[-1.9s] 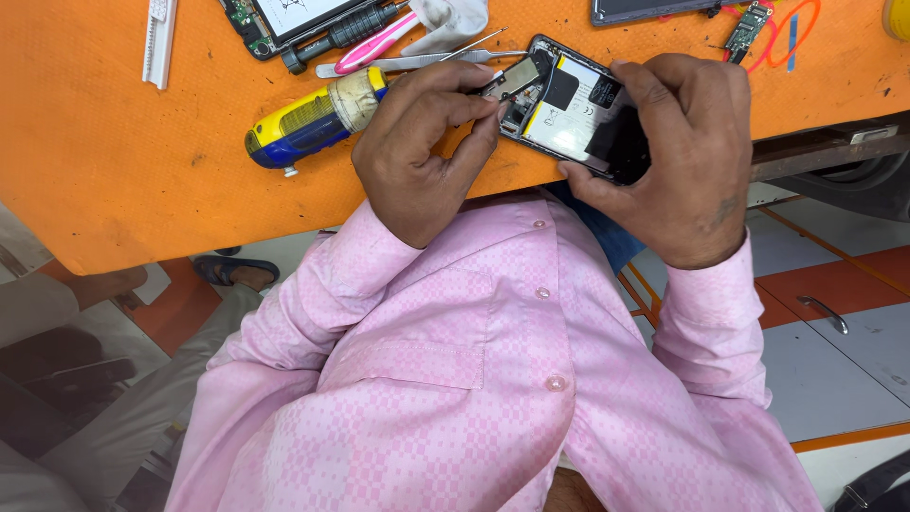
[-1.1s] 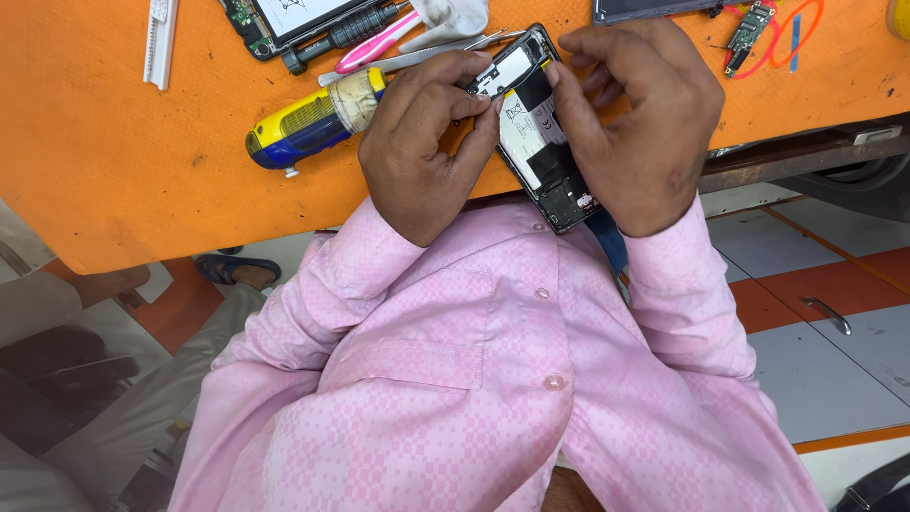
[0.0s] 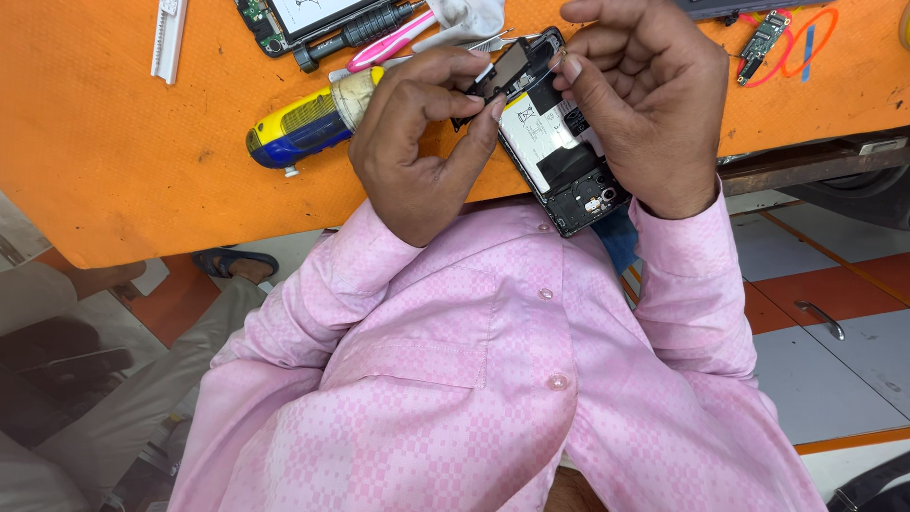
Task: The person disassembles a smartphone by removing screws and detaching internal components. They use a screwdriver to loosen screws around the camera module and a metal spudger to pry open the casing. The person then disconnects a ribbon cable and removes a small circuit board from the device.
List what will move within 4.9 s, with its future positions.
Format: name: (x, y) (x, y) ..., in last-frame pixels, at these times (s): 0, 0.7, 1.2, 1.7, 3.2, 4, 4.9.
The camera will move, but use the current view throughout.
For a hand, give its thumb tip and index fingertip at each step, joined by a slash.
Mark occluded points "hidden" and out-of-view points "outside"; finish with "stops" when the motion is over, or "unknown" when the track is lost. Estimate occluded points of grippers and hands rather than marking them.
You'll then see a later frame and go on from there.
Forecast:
small black speaker module with metal plate: (493, 81) (509, 77) (502, 75) (506, 70) (518, 76) stops
left hand: (498, 105)/(466, 103) (508, 103)/(483, 102) (495, 92)/(476, 62) (493, 87)/(492, 56) (499, 91)/(500, 74) (505, 101)/(492, 89) (503, 100)/(495, 86)
right hand: (568, 59)/(579, 25) (562, 77)/(565, 48) (553, 73)/(566, 59) (557, 74)/(573, 43) (559, 88)/(573, 47) (560, 88)/(574, 51) (568, 87)/(582, 58)

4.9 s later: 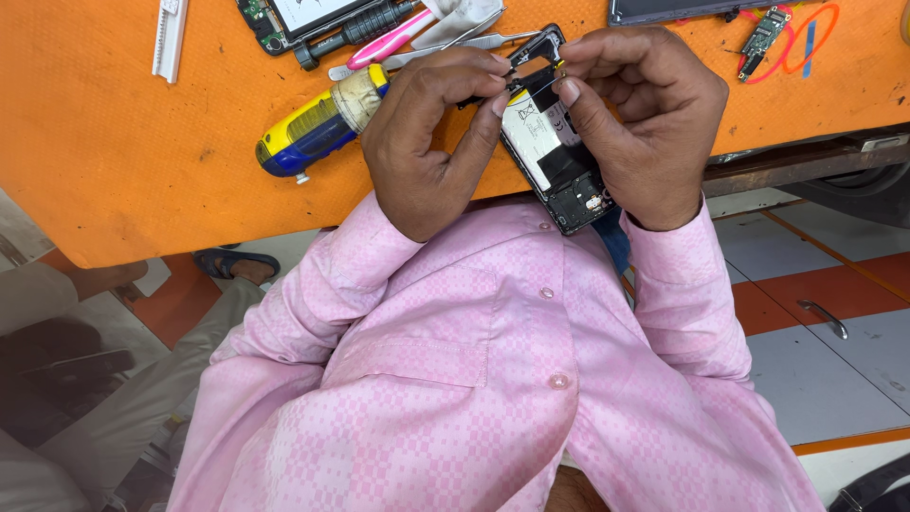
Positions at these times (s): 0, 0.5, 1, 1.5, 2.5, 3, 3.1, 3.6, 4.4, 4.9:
small black speaker module with metal plate: (513, 78) (518, 84) (539, 115) (526, 110) (508, 89) (507, 87) (503, 86) (500, 90) (511, 82) (508, 85)
left hand: (500, 98)/(492, 85) (516, 112)/(495, 102) (522, 147)/(530, 129) (518, 124)/(514, 98) (510, 105)/(497, 75) (501, 100)/(490, 75) (502, 101)/(486, 77) (498, 106)/(476, 86) (491, 104)/(508, 81) (513, 109)/(511, 83)
right hand: (565, 85)/(579, 55) (556, 83)/(579, 73) (574, 107)/(593, 93) (566, 98)/(592, 85) (575, 97)/(579, 78) (575, 89)/(582, 52) (576, 89)/(575, 54) (578, 86)/(562, 85) (567, 106)/(572, 98) (571, 91)/(573, 77)

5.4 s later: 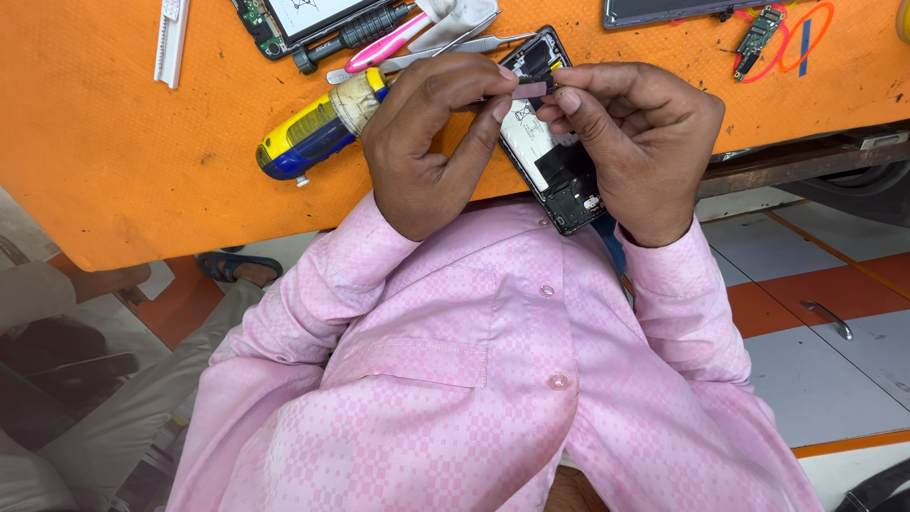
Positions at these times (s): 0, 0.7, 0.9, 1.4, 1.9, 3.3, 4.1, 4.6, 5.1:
small black speaker module with metal plate: (515, 94) (542, 147) (553, 141) (603, 149) (591, 133) (572, 148) (562, 143) (562, 144) (583, 164)
left hand: (503, 102)/(502, 80) (524, 183)/(541, 168) (533, 186)/(557, 166) (539, 102)/(544, 59) (549, 120)/(561, 97) (522, 157)/(557, 121) (538, 153)/(546, 116) (545, 153)/(542, 128) (534, 160)/(530, 128)
right hand: (566, 93)/(563, 73) (572, 158)/(559, 110) (579, 156)/(556, 115) (618, 132)/(613, 112) (603, 117)/(600, 98) (575, 129)/(573, 111) (570, 126)/(567, 118) (568, 135)/(571, 124) (554, 153)/(569, 142)

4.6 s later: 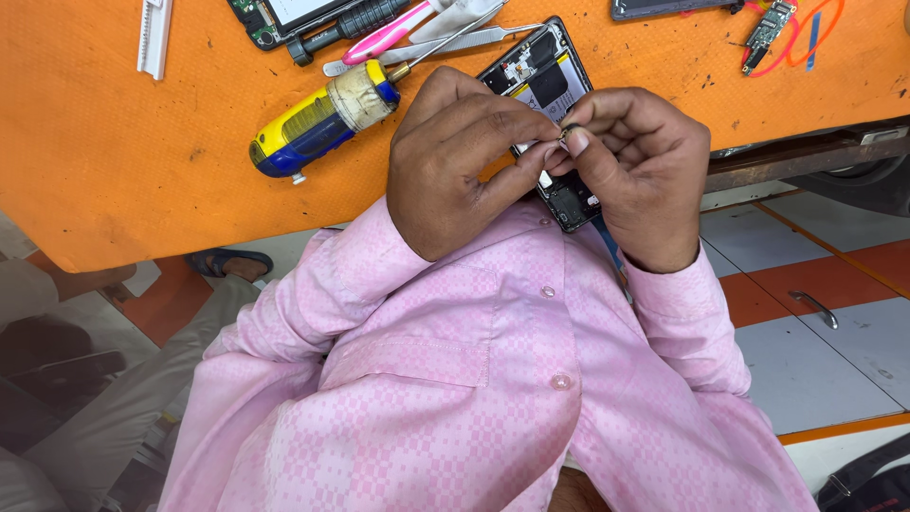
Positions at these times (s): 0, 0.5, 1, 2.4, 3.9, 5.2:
small black speaker module with metal plate: (567, 142) (589, 163) (589, 166) (564, 160) (574, 163) (561, 160)
left hand: (550, 151)/(549, 127) (539, 158)/(536, 126) (540, 157)/(534, 105) (555, 162)/(547, 137) (550, 163)/(542, 142) (545, 162)/(536, 142)
right hand: (573, 132)/(575, 121) (559, 151)/(574, 140) (559, 156)/(574, 146) (579, 156)/(586, 143) (566, 163)/(578, 143) (568, 161)/(574, 139)

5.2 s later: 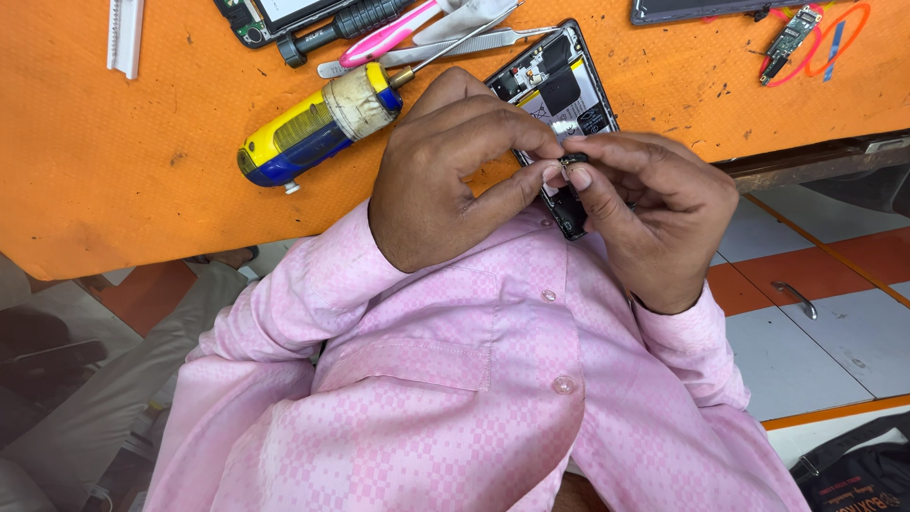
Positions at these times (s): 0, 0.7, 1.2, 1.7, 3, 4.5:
small black speaker module with metal plate: (570, 169) (534, 179) (542, 170) (538, 172) (543, 177) (562, 198)
left hand: (554, 172)/(547, 151) (556, 204)/(529, 165) (543, 198)/(530, 164) (540, 197)/(526, 159) (540, 199)/(531, 151) (521, 188)/(555, 158)

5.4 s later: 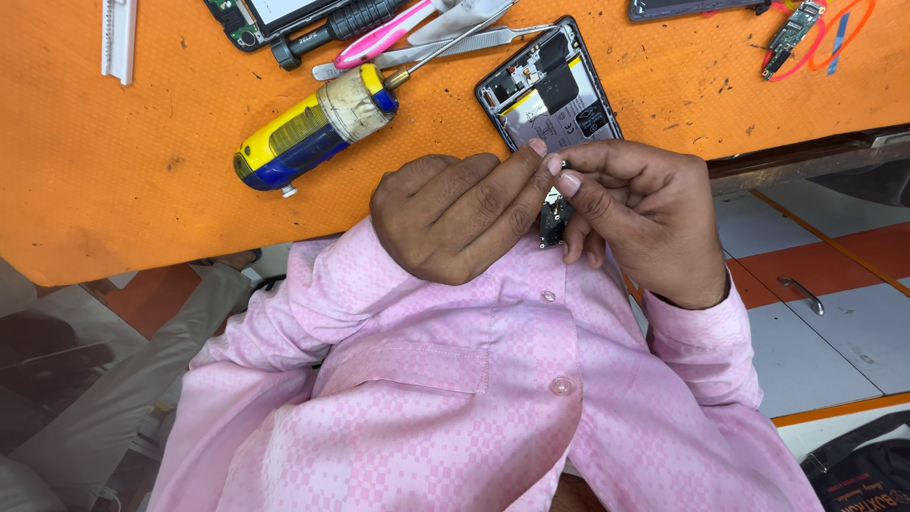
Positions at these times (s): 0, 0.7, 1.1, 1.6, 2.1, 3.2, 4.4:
small black speaker module with metal plate: (555, 205) (555, 198) (552, 186) (552, 187) (566, 181) (566, 179) (556, 175)
left hand: (517, 187)/(546, 160) (529, 191)/(544, 156) (538, 194)/(534, 157) (536, 191)/(536, 166) (541, 189)/(538, 171) stops
right hand: (566, 181)/(549, 166) (579, 170)/(558, 163) (568, 180)/(555, 159) (562, 178)/(566, 155) (580, 178)/(577, 155) (562, 177)/(575, 176) (560, 185)/(567, 148)

